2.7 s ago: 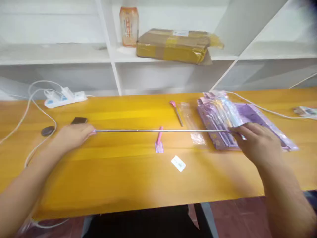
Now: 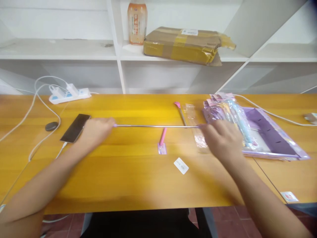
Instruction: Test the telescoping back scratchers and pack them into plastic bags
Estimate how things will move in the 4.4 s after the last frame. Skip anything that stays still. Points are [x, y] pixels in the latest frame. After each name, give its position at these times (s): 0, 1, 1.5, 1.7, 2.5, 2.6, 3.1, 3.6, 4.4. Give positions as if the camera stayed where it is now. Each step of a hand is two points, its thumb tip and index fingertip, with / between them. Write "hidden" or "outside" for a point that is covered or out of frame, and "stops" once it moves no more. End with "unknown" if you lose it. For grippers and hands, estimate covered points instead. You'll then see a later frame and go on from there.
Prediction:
purple telescoping back scratcher: [156, 126] [163, 132] [153, 123] [148, 122] [148, 125] [148, 126] [168, 122] [167, 125] [146, 122]
left hand: [109, 124]/[108, 128] [90, 128]/[87, 133] [131, 123]/[131, 126] [136, 123]/[135, 126] [137, 125]/[136, 127] [137, 125]/[136, 128] [96, 115]/[95, 118] [98, 120]/[97, 124] [138, 122]/[136, 126]
right hand: [205, 124]/[204, 129] [237, 136]/[232, 132] [183, 124]/[174, 121] [168, 124]/[163, 123] [171, 124]/[166, 128] [172, 124]/[167, 129] [249, 124]/[247, 127] [242, 132]/[243, 129] [163, 121]/[159, 123]

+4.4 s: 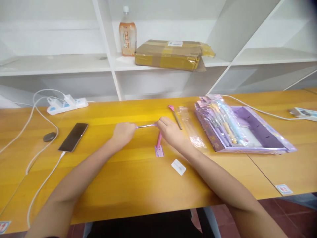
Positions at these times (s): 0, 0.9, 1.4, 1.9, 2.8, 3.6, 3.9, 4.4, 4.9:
purple telescoping back scratcher: [142, 126] [140, 122] [142, 122] [144, 120] [149, 123] [155, 128] [154, 129] [157, 127] [155, 126]
clear plastic bag: [191, 128] [191, 128] hidden hidden [144, 106] [122, 111] [128, 115] stops
left hand: [135, 127]/[133, 131] [137, 124]/[136, 127] [139, 125]/[138, 126] [144, 127]/[145, 128] [154, 134]/[150, 139] [128, 109]/[130, 111] [133, 112]/[137, 113] [124, 106]/[131, 110] [133, 112]/[139, 113]

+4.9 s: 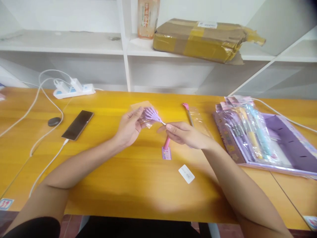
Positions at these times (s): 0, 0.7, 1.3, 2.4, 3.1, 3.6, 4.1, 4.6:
purple telescoping back scratcher: [167, 126] [155, 115] [146, 108] [148, 106] [145, 111] [145, 114] [147, 118] [146, 120]
clear plastic bag: [143, 112] [132, 99] [129, 96] [146, 101] [142, 106] [143, 111] [145, 116] [144, 116]
left hand: [145, 106]/[150, 109] [131, 92]/[135, 97] [136, 99]/[141, 102] [162, 128]/[160, 125] [160, 126]/[158, 127] [161, 132]/[159, 132] [157, 134]/[158, 132] [157, 131]/[157, 132]
right hand: [165, 125]/[159, 134] [169, 128]/[161, 121] [168, 133]/[172, 130] [156, 136]/[159, 121] [159, 127]/[162, 130] [157, 126]/[162, 129] [155, 135]/[156, 127] [155, 133]/[159, 133]

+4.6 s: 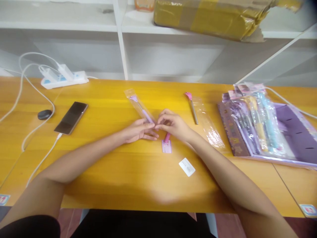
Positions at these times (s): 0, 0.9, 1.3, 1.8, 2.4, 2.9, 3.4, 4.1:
purple telescoping back scratcher: [144, 112] [145, 112] [144, 110] [144, 132] [154, 159] [155, 173] [157, 177] [158, 177]
clear plastic bag: [141, 108] [142, 108] [141, 107] [143, 129] [152, 156] [154, 170] [156, 173] [156, 173]
small purple label card: [167, 147] [167, 147] [167, 147] [165, 147] [163, 148] [172, 136] [160, 125] [161, 128]
left hand: [156, 124]/[156, 124] [156, 124]/[156, 130] [157, 124]/[158, 131] [144, 106]/[142, 111] [154, 120]/[154, 122] [157, 122]/[160, 128] [162, 132]/[165, 128] [161, 134]/[162, 123]
right hand: [154, 126]/[158, 126] [153, 123]/[157, 122] [154, 122]/[154, 123] [155, 150]/[160, 154] [166, 155]/[164, 142] [171, 138]/[174, 133] [162, 124]/[165, 111] [165, 123]/[166, 114]

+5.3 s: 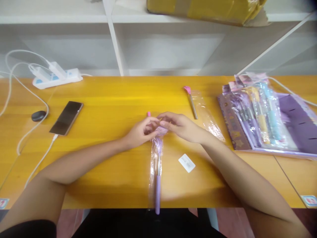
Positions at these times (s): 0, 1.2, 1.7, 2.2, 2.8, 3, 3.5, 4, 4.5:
purple telescoping back scratcher: [158, 175] [160, 153] [282, 62] [279, 111] [271, 116] [266, 113] stops
clear plastic bag: [157, 171] [158, 151] [284, 53] [278, 107] [270, 110] [266, 109] stops
small purple label card: [160, 130] [148, 114] outside [279, 66] [272, 70] [266, 71] stops
pink back scratcher handle: [149, 115] [149, 115] [149, 115] [149, 115] [149, 115] [149, 115] [150, 126] [146, 121] [149, 117]
pink scratcher claw with metal shaft: [192, 102] [192, 102] [192, 102] [192, 102] [192, 102] [192, 102] [192, 102] [191, 100] [176, 96]
left hand: [160, 133]/[160, 124] [149, 115]/[141, 110] [145, 113]/[144, 110] [147, 114]/[146, 112] [148, 114]/[148, 114] [147, 115]/[148, 115] [150, 120]/[150, 120] [150, 127]/[149, 123] [146, 116]/[146, 120]
right hand: [159, 125]/[156, 122] [153, 152]/[154, 148] [252, 76]/[242, 83] [280, 98]/[273, 99] [254, 99]/[270, 96] [257, 98]/[276, 97] [188, 165]/[191, 157] [189, 107]/[196, 99] [170, 100]/[172, 105]

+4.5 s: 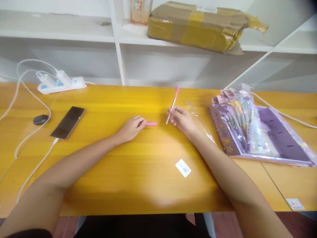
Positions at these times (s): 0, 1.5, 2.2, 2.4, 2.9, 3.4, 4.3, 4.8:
pink back scratcher handle: [149, 124] [149, 124] [150, 125] [150, 125] [150, 126] [150, 126] [126, 98] [140, 97]
pink scratcher claw with metal shaft: [173, 105] [178, 117] [175, 117] [173, 119] [168, 123] [166, 123] [157, 96] [166, 97]
left hand: [146, 122]/[145, 126] [149, 124]/[149, 126] [151, 125]/[151, 127] [151, 125]/[152, 128] [151, 127]/[151, 129] [151, 127]/[150, 130] [136, 101]/[123, 108] [146, 100]/[138, 104]
right hand: [168, 108]/[169, 113] [161, 121]/[165, 123] [187, 103]/[171, 111] [183, 106]/[167, 116] [176, 111]/[159, 120] [174, 111]/[157, 121] [179, 105]/[178, 87] [171, 99]/[165, 99]

